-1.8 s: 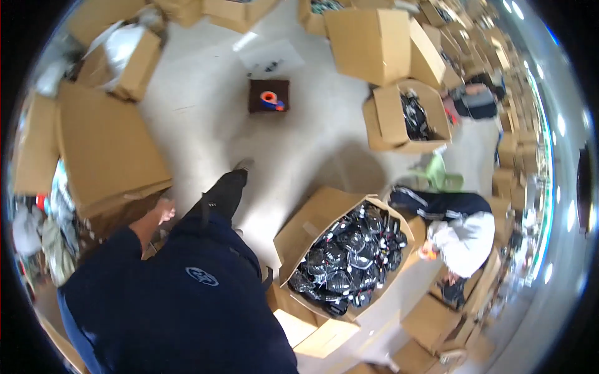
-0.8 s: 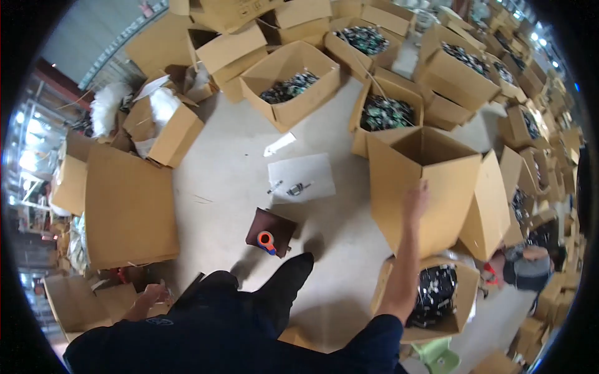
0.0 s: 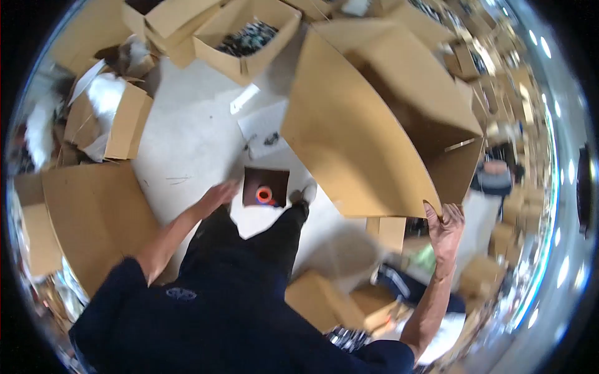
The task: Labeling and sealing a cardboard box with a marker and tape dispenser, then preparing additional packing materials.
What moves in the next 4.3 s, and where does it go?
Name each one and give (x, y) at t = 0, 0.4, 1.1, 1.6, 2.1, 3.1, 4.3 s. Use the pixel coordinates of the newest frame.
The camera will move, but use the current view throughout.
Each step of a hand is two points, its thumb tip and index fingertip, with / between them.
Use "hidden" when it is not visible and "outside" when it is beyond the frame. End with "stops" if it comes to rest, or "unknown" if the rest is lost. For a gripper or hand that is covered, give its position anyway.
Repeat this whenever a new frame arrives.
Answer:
empty open cardboard box: (379, 126) (323, 244) hidden hidden (164, 270) stops
bunch of bubble wrap sheets: (105, 98) (105, 98) (105, 98) (105, 98) (105, 98) (105, 98) (83, 175)
left hand: (229, 191)/(235, 185) (242, 228)/(247, 226) (146, 211)/(150, 216) (109, 174)/(112, 179) (137, 252)/(139, 252) (107, 95)/(113, 99) (80, 186)/(81, 196)
right hand: (428, 207)/(440, 219) outside (170, 315)/(179, 314) (138, 195)/(144, 197) (117, 89)/(118, 82) (87, 82)/(89, 84) (125, 123)/(127, 122)

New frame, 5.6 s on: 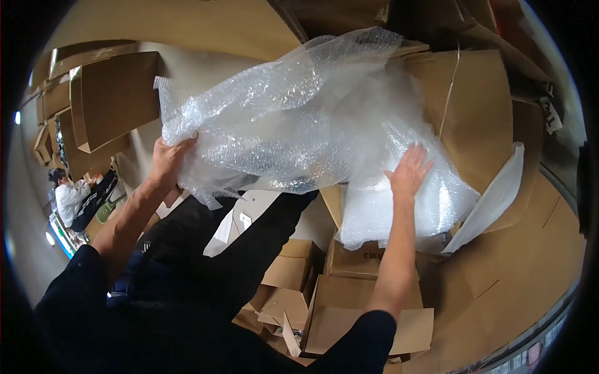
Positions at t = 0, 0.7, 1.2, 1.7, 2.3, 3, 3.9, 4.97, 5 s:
bunch of bubble wrap sheets: (267, 126) (292, 135) (311, 143) (273, 142) (266, 136) (301, 157) (266, 120) stops
left hand: (192, 137)/(193, 134) (212, 145)/(212, 137) (260, 175)/(257, 165) (213, 154)/(212, 142) (209, 162)/(207, 153) (263, 172)/(261, 161) (192, 149)/(193, 137) (201, 162)/(200, 151) (200, 163)/(199, 152)
right hand: (393, 170)/(414, 145) (304, 211)/(311, 194) (427, 237)/(438, 228) (376, 184)/(391, 178) (346, 205)/(348, 206) (279, 183)/(294, 172) (287, 178)/(300, 167) (399, 176)/(415, 184) (390, 173)/(411, 185)

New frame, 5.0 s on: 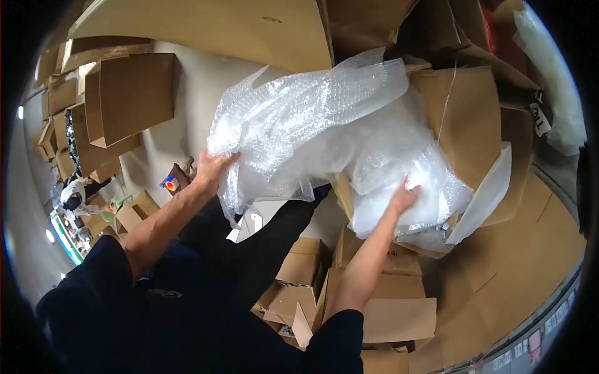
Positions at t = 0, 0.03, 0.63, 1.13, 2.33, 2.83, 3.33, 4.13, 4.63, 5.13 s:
bunch of bubble wrap sheets: (290, 126) (291, 127) (290, 132) (253, 147) (264, 183) (276, 184) (261, 101) (158, 7) (197, 38) (197, 38)
left hand: (239, 159)/(235, 150) (238, 160)/(234, 150) (246, 175)/(240, 166) (196, 199)/(198, 189) (220, 221)/(219, 210) (222, 219)/(221, 212) (137, 199)/(146, 187) (64, 92)/(78, 84) (123, 140)/(128, 141) (119, 156)/(125, 154)
right hand: (401, 176)/(414, 183) (393, 173)/(410, 184) (425, 210)/(425, 204) (276, 209)/(279, 197) (356, 156)/(394, 164) (332, 192)/(340, 187) (151, 234)/(143, 198) (75, 66)/(72, 61) (112, 53)/(115, 44) (104, 71)/(107, 68)

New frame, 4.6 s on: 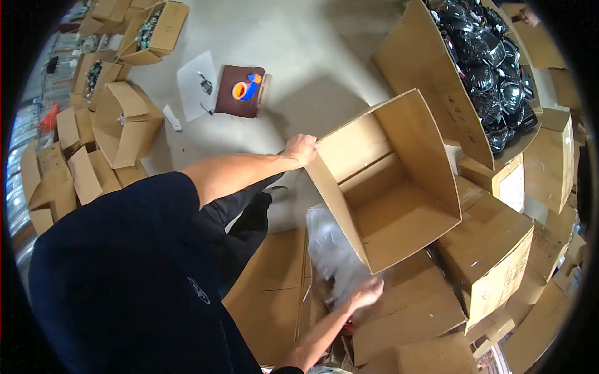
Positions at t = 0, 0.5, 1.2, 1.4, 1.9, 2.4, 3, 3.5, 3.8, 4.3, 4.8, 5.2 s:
empty open cardboard box: (386, 180) (389, 147) (392, 131) (369, 137) stops
small stool with maroon cushion: (241, 92) (241, 92) (256, 94) (249, 96) (226, 149) (220, 152) (220, 152) (220, 152) (220, 152) (220, 152) (220, 152) hidden
orange and blue tape dispenser: (245, 89) (245, 89) (245, 89) (245, 89) (245, 89) (209, 137) (196, 107) stops
black display module with green circuit board: (206, 86) (206, 86) (206, 86) (206, 86) (206, 86) (206, 86) (206, 86) (202, 92) (195, 113) (147, 132) (123, 124) (111, 120)
left hand: (320, 145)/(311, 146) (316, 113)/(306, 122) (235, 105)/(228, 110) (230, 110)/(227, 111) (223, 167)/(221, 170) (216, 152)/(217, 155) (201, 109)/(197, 115) (210, 97)/(210, 99) (203, 119)/(207, 121) (159, 140)/(162, 141) (133, 128)/(135, 129) (120, 124)/(122, 124)
right hand: (374, 275)/(382, 280) (404, 245)/(404, 243) (382, 200)/(389, 204) (383, 196)/(393, 196) (399, 201)/(404, 204) (382, 199)/(384, 205) (385, 215)/(395, 214) (361, 209)/(369, 210) (323, 191)/(330, 194) (276, 131)/(279, 136) (196, 89)/(199, 100) (131, 101)/(136, 110)

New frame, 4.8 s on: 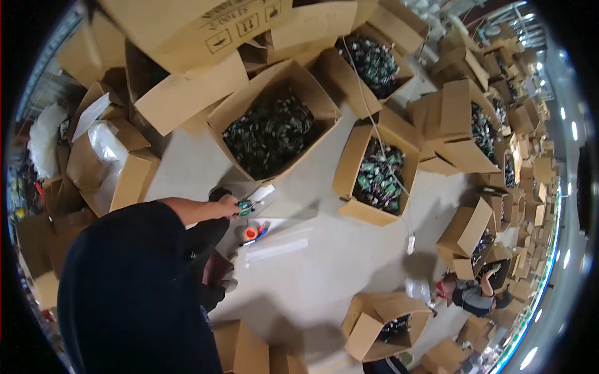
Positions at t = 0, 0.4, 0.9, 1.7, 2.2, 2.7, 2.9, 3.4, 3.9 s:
black display module with green circuit board: (244, 208) (255, 191) (341, 216) (419, 197) (421, 146) (489, 115) (511, 150) (506, 200) (504, 194)
black display module with green circuit board: hidden hidden hidden (372, 78) (388, 61) (479, 109) (500, 143) (506, 190) (501, 183)
left hand: (238, 211)/(237, 212) (248, 192)/(249, 190) (340, 210)/(346, 213) (372, 76)/(364, 80) (388, 65)/(386, 67) (482, 119)/(478, 119) (500, 148)/(496, 148) (506, 189)/(498, 188) (501, 183)/(493, 185)
right hand: (244, 360)/(238, 358) (236, 370)/(229, 369) (341, 271)/(337, 269) (422, 197)/(418, 200) (425, 146)/(420, 149) (488, 119)/(486, 121) (508, 152)/(506, 154) (503, 203)/(499, 205) (500, 198)/(497, 199)

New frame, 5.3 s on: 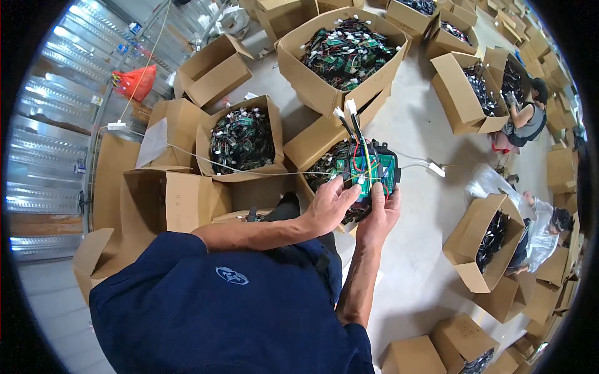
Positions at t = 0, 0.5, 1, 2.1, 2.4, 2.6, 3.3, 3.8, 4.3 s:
empty open cardboard box: hidden hidden (411, 370) (411, 370) (411, 370) (411, 370) (411, 370) outside outside
black display module with green circuit board: (377, 171) (347, 148) (274, 139) hidden hidden hidden hidden hidden hidden
black display module with green circuit board: (360, 169) (335, 150) (268, 133) hidden hidden hidden hidden hidden hidden
left hand: (358, 186)/(363, 183) (334, 161)/(337, 160) (268, 140)/(271, 143) (373, 288)/(374, 282) (374, 275)/(370, 272) (371, 284)/(369, 278) (416, 351)/(414, 349) (434, 350)/(431, 349) (483, 356)/(484, 353)
right hand: (380, 184)/(383, 176) (361, 156)/(354, 156) (291, 156)/(289, 158) (285, 321)/(281, 317) (292, 321)/(288, 316) (303, 328)/(297, 323) outside outside outside

